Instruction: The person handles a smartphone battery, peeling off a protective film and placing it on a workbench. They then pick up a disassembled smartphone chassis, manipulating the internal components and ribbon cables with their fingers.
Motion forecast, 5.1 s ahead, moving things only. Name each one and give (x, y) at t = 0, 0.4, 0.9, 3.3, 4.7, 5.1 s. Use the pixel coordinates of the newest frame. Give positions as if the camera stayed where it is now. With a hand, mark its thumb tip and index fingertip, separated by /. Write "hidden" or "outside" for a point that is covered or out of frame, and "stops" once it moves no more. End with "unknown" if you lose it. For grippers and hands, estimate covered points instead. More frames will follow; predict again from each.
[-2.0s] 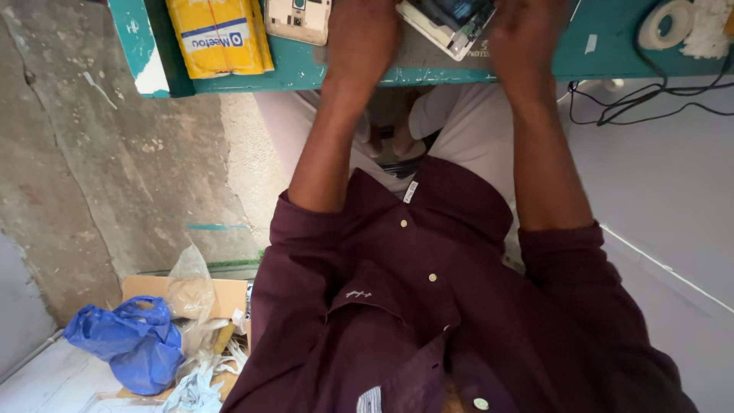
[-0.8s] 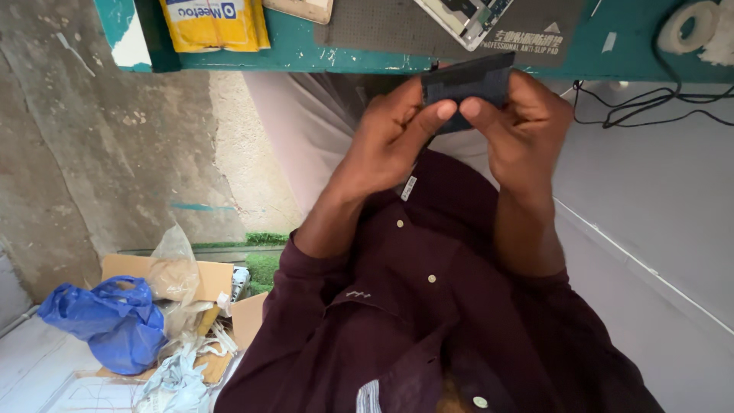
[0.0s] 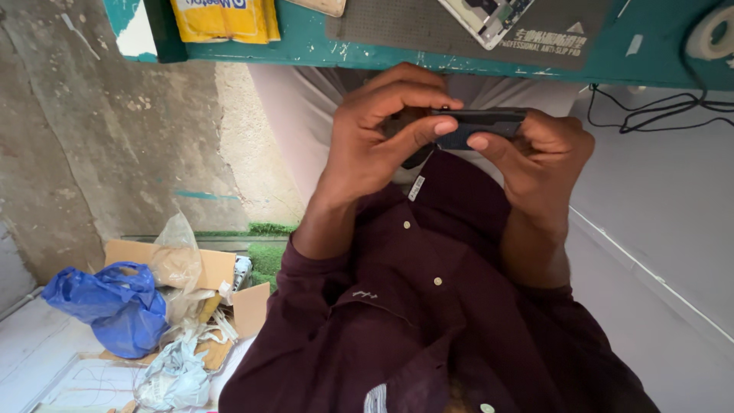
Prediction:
black smartphone battery: (479, 126) (483, 127) (482, 131) (441, 1) outside (460, 18)
left hand: (451, 127)/(453, 104) (453, 121)/(457, 102) (449, 105)/(458, 96) (460, 43)/outside (454, 31)/outside (429, 15)/outside

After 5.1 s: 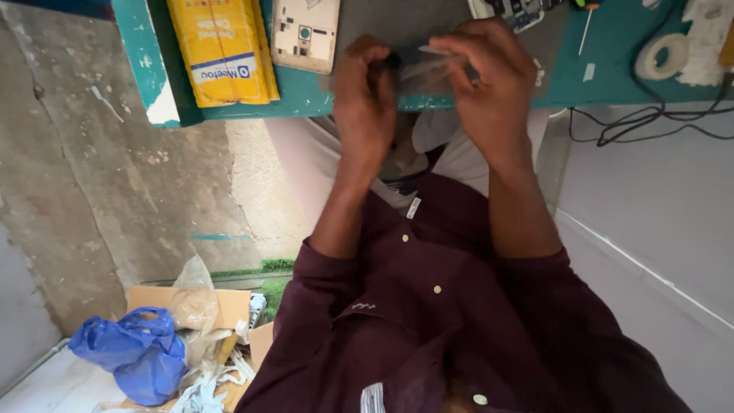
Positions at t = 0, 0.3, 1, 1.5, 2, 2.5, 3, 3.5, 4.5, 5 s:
black smartphone battery: (422, 69) (421, 33) hidden hidden hidden (440, 39) (441, 43) (437, 41) (426, 33) (431, 31)
left hand: (398, 68)/(376, 45) (382, 67)/(385, 41) (397, 69)/(394, 53) (397, 66)/(393, 54) (394, 70)/(388, 59) (375, 78)/(370, 69) (354, 96)/(351, 70) (360, 86)/(360, 71) (401, 57)/(396, 47) (392, 56)/(391, 33)
right hand: (441, 59)/(440, 35) (434, 56)/(425, 51) outside/(396, 29) outside/(392, 17) (372, 5)/(377, 34) (373, 8)/(375, 32) (361, 12)/(367, 47) (363, 0)/(366, 29) outside/(451, 23) (424, 52)/outside

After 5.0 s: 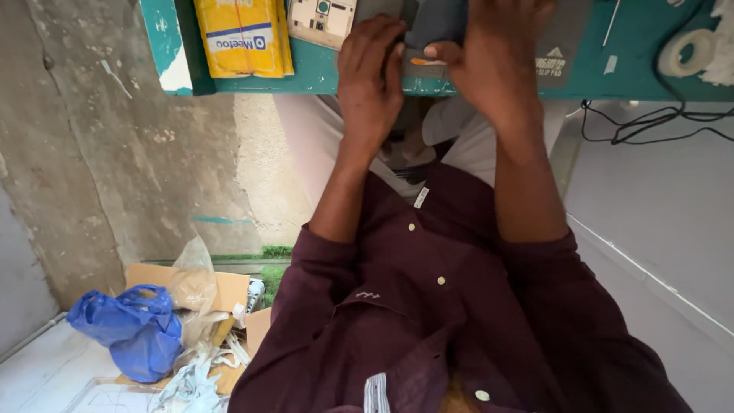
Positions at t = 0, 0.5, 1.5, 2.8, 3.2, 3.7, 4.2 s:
black smartphone battery: (438, 25) (475, 75) (470, 153) (440, 126) (442, 122) (445, 111) (438, 100)
left hand: (399, 48)/(399, 25) (431, 104)/(428, 85) (446, 167)/(440, 145) (395, 125)/(395, 100) (397, 120)/(399, 98) (410, 117)/(406, 84) (403, 108)/(398, 77)
right hand: (430, 46)/outside (464, 96)/(476, 83) (469, 164)/(475, 146) (456, 140)/(452, 134) (461, 131)/(459, 129) (466, 121)/(460, 122) (460, 110)/(454, 98)

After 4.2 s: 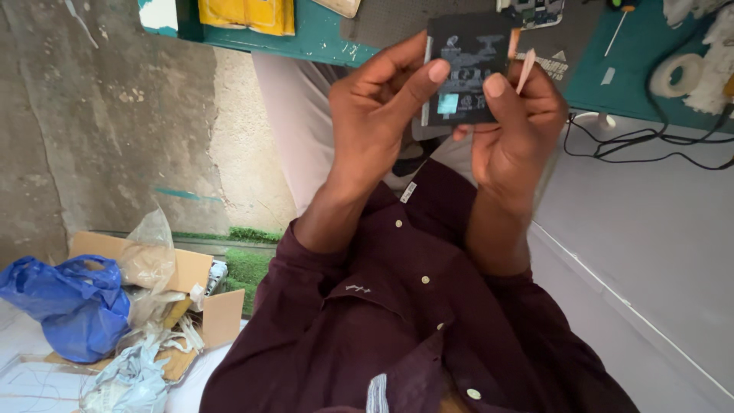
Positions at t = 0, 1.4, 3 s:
black smartphone battery: (468, 70) outside (460, 3)
disassembled smartphone chassis: (533, 11) (533, 11) outside
left hand: (435, 71)/(432, 36) (405, 3)/outside outside
right hand: (495, 81)/(488, 67) (461, 25)/outside outside

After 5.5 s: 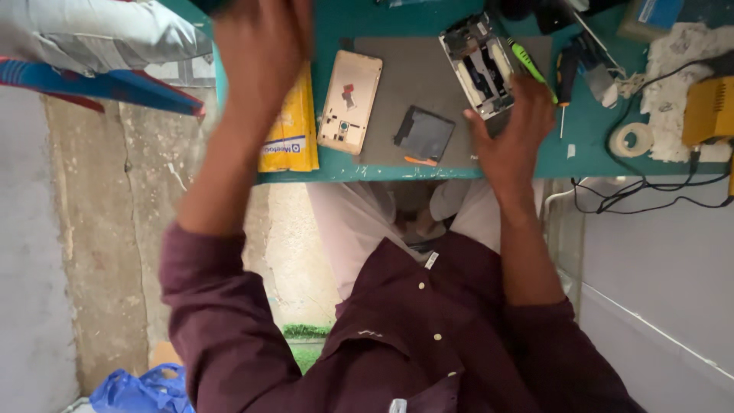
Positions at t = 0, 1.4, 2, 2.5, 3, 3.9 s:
disassembled smartphone chassis: (481, 67) (489, 118) (480, 116) (476, 106) (454, 106) (454, 106)
small open orange and white carton: hidden (356, 257) (360, 243) stops
left hand: outside (383, 278)/(359, 222) (385, 265)/(358, 209) stops
right hand: (469, 114)/(513, 79) (530, 135)/(543, 122) (479, 129)/(522, 100) (459, 110)/(509, 85) (534, 112)/(536, 110) (497, 135)/(500, 119)

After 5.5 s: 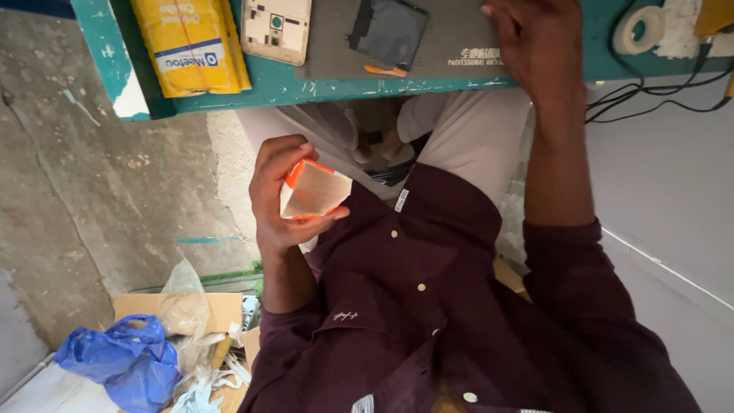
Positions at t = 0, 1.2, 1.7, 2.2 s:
small open orange and white carton: (314, 190) (334, 143) (319, 148) (328, 159)
left hand: (350, 207)/(306, 147) (372, 165)/(317, 100) (360, 168)/(302, 105) (366, 182)/(313, 116)

